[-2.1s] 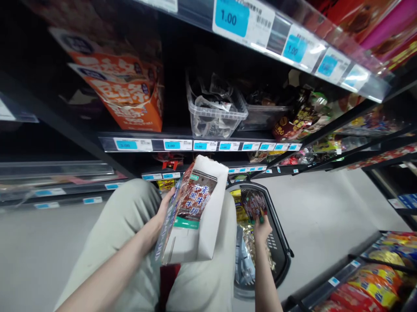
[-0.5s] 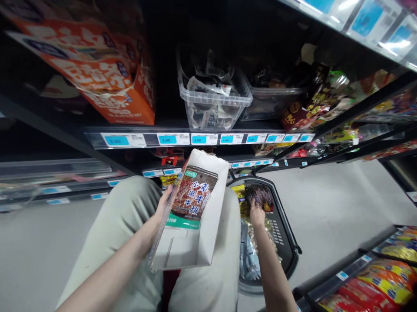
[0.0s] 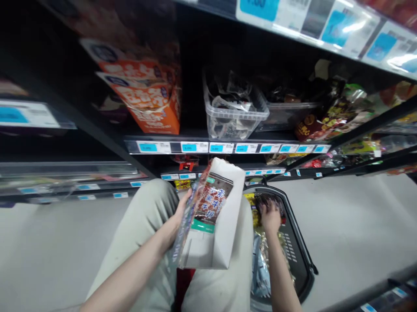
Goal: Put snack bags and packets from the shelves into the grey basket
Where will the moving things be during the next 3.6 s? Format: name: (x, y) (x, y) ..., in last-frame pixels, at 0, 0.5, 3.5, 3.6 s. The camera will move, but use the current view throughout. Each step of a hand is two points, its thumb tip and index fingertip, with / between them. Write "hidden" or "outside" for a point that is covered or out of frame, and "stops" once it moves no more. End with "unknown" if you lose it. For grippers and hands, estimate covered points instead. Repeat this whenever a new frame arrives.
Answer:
brown and green snack packet: (210, 202) (214, 207) (271, 205) (272, 206)
right hand: (266, 206)/(271, 202) (227, 196)/(232, 192) (262, 208)/(264, 212) (263, 205)/(264, 208)

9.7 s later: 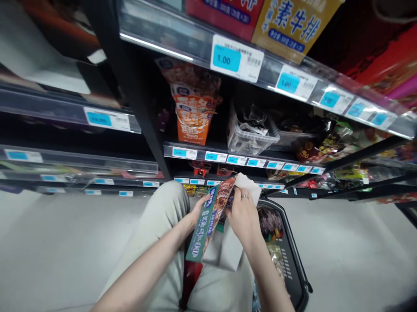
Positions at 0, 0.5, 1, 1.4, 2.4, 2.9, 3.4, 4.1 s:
white and teal cardboard snack box: hidden (220, 225) (220, 217) (220, 221) (217, 220) (218, 221) (211, 225) (210, 227)
brown and green snack packet: (227, 208) (230, 208) (257, 247) outside (222, 233) (271, 223) (270, 220) (268, 219)
right hand: (229, 203)/(230, 190) (234, 203)/(232, 198) (284, 231)/(284, 225) (317, 240)/(327, 244) (225, 230)/(226, 218) (278, 224)/(280, 219) (266, 221)/(264, 220) (257, 225)/(269, 220)

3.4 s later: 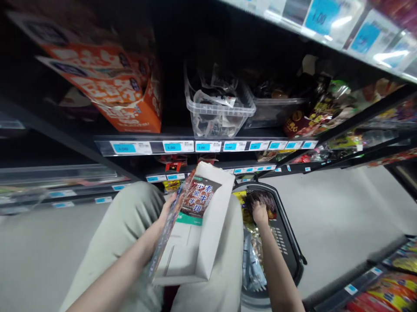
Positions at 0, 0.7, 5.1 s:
brown and green snack packet: (197, 200) (197, 200) (224, 252)
left hand: (179, 195)/(188, 190) (178, 193)/(190, 189) (183, 198)/(188, 205)
right hand: (258, 206)/(257, 205) (250, 211)/(262, 204) (232, 271)/(241, 275)

